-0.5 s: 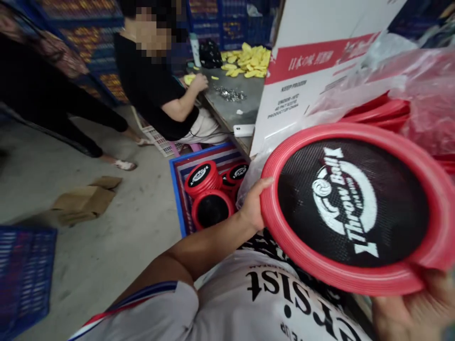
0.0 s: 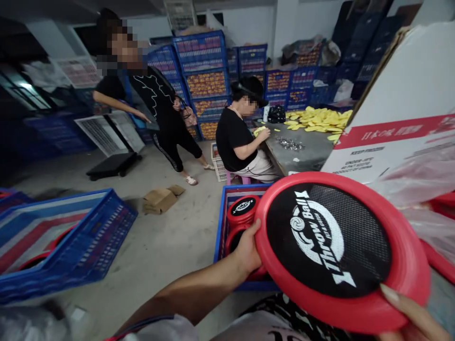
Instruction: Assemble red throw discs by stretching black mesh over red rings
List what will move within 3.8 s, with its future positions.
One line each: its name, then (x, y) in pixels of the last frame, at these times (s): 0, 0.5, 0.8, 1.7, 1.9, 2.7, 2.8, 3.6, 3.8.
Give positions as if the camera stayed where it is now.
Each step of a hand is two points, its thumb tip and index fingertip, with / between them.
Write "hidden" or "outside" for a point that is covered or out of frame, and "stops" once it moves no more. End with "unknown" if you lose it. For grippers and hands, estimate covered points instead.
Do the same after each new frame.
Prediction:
assembled red throw disc with black mesh: (334, 244) (274, 232) (249, 229) (250, 235) (261, 220) (276, 220) (271, 242) (273, 227) (250, 242)
left hand: (264, 221)/(280, 225) (238, 233)/(244, 230) (221, 231)/(222, 225) (227, 215)/(242, 217) (273, 241)/(266, 224) (265, 253)/(265, 226) (245, 238)/(246, 219) (230, 224)/(235, 224) (222, 251)/(231, 249)
right hand: (379, 283)/(373, 258) (302, 251)/(299, 240) (275, 258)/(275, 250) (266, 264)/(259, 247) (272, 252)/(279, 248) (301, 234)/(315, 206) (303, 242)/(307, 213) (302, 242)/(299, 238) (268, 255)/(273, 249)

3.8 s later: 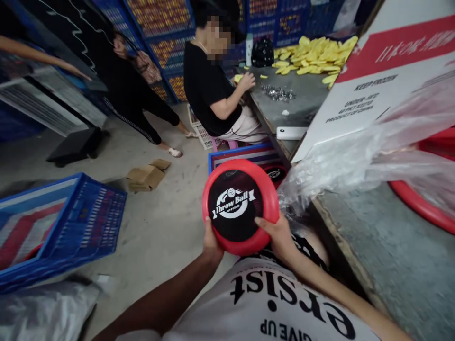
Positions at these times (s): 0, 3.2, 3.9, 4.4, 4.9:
right hand: (255, 216)/(260, 209) outside outside outside/(429, 333) outside

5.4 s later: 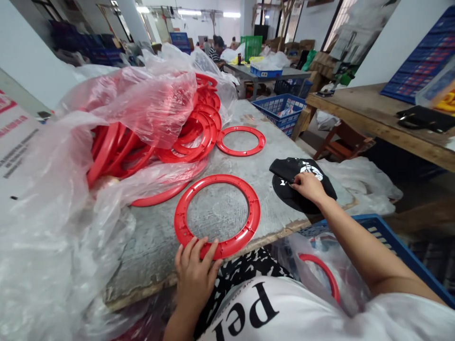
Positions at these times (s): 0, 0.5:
right hand: (293, 185)/(294, 185) (301, 170)/(302, 171)

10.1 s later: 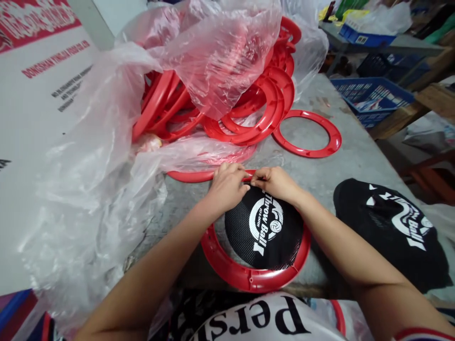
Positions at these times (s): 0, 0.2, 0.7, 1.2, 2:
black mesh with white logo: (264, 224) (264, 223) (261, 217) (260, 215) (259, 212)
left hand: (246, 186)/(248, 179) (251, 185)/(250, 183) (247, 178)/(245, 182) (244, 175)/(243, 178) (243, 177)/(243, 177)
right hand: (253, 183)/(252, 185) (253, 182)/(251, 183) (255, 175)/(255, 177) (254, 174)/(255, 176) (257, 174)/(255, 173)

